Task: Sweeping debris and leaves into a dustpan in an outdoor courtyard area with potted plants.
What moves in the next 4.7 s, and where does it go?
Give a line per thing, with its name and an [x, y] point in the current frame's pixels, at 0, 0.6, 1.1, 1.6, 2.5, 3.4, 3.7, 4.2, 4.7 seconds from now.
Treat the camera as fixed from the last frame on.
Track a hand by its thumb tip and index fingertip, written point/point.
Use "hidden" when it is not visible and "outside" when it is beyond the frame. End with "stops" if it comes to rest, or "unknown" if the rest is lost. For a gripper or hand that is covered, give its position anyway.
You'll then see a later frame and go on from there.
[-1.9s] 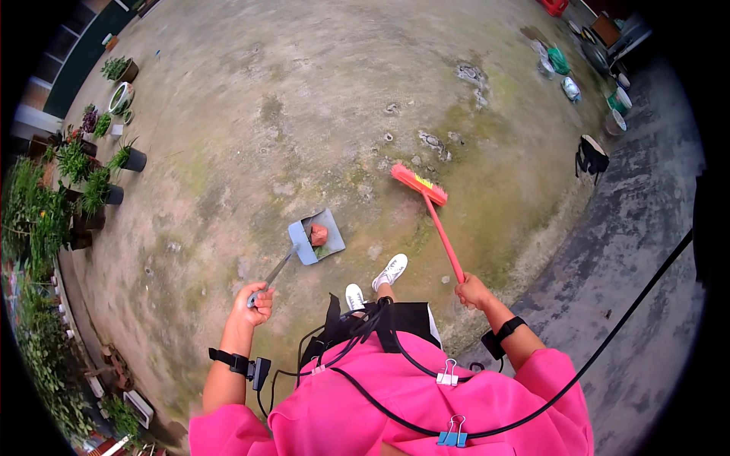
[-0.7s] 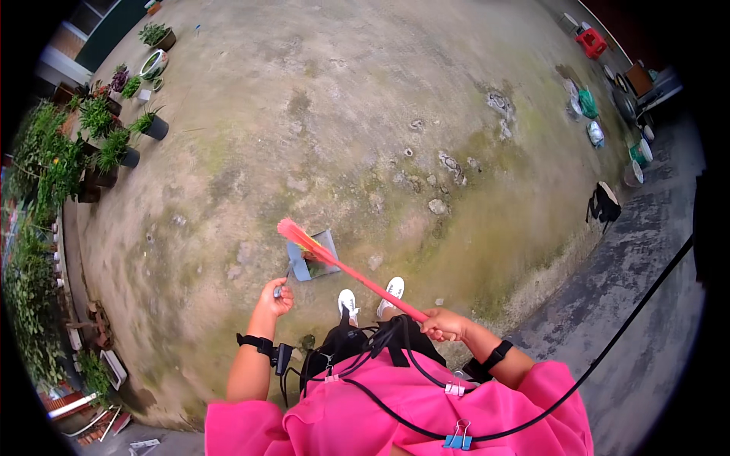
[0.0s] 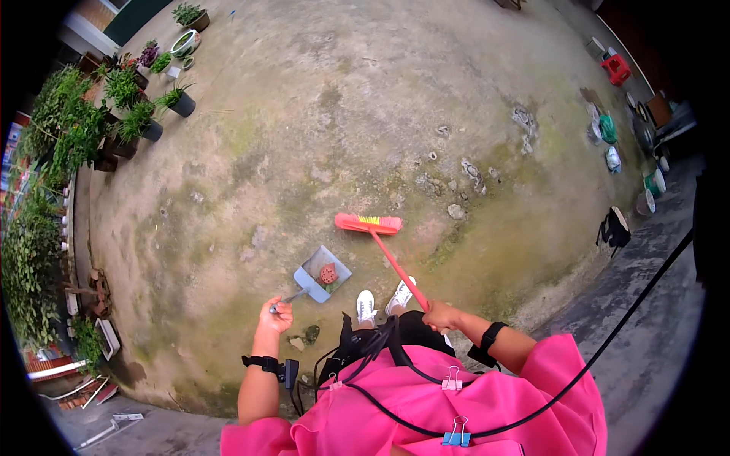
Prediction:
red broom: [378, 241] [363, 202] [337, 262] [318, 285] [281, 215] [253, 237] [301, 210] [529, 229] [580, 285]
gray long-handled dustpan: [321, 276] [313, 275] [309, 279] [302, 283] [273, 248] [259, 254] [271, 252] [387, 168] [561, 133]
small terracotta-colored flowerpot: [328, 274] [322, 273] [316, 276] [306, 280] [274, 245] [262, 250] [274, 249] [393, 165] [565, 131]
left hand: [277, 294]/[281, 299] [291, 284]/[290, 292] [289, 284]/[289, 292] [275, 294]/[277, 300] [239, 256]/[237, 263] [231, 269]/[234, 273] [235, 261]/[241, 266] [309, 186]/[322, 197] [503, 122]/[511, 128]
right hand: [426, 315]/[425, 311] [420, 283]/[420, 276] [428, 330]/[424, 322] [405, 338]/[401, 332] [358, 266]/[356, 264] [348, 294]/[346, 290] [385, 297]/[385, 294] [489, 302]/[490, 303] [545, 325]/[545, 330]

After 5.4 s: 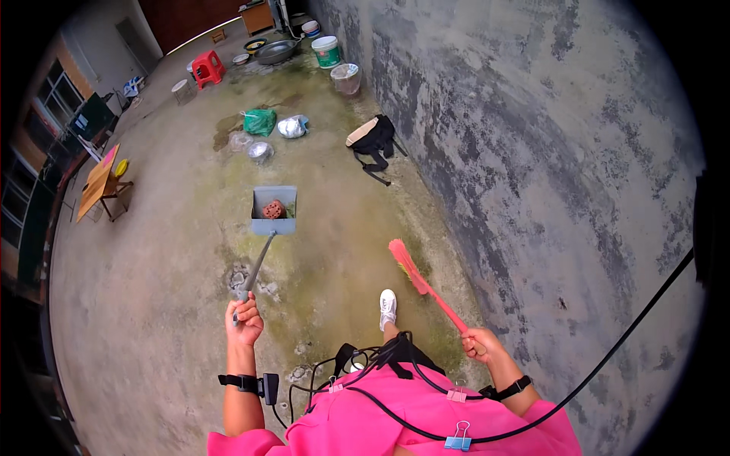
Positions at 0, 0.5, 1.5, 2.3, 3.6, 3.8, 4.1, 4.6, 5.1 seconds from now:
red broom: [431, 293] [402, 183] [351, 136] [342, 130] stops
gray long-handled dustpan: [274, 214] [306, 171] [268, 106] [234, 83] [237, 83] [238, 97] [242, 113] [244, 122] [222, 111]
small terracotta-colored flowerpot: [274, 210] [305, 170] [267, 104] [233, 83] [237, 83] [238, 97] [243, 112] [244, 122] [222, 112]
left hand: [240, 299]/[247, 292] [259, 232]/[268, 226] [242, 133]/[248, 129] [218, 102]/[222, 99] [218, 142]/[219, 146] [233, 144]/[232, 148] [245, 157]/[242, 162] [253, 164]/[254, 167] [247, 170]/[246, 171]
right hand: [462, 330]/[467, 332] [435, 204]/[440, 205] [389, 92]/[384, 98] [272, 93]/[273, 90] [267, 46]/[267, 50] [269, 44]/[269, 49] [262, 43]/[262, 49] [255, 53]/[255, 57] [231, 57]/[236, 60]

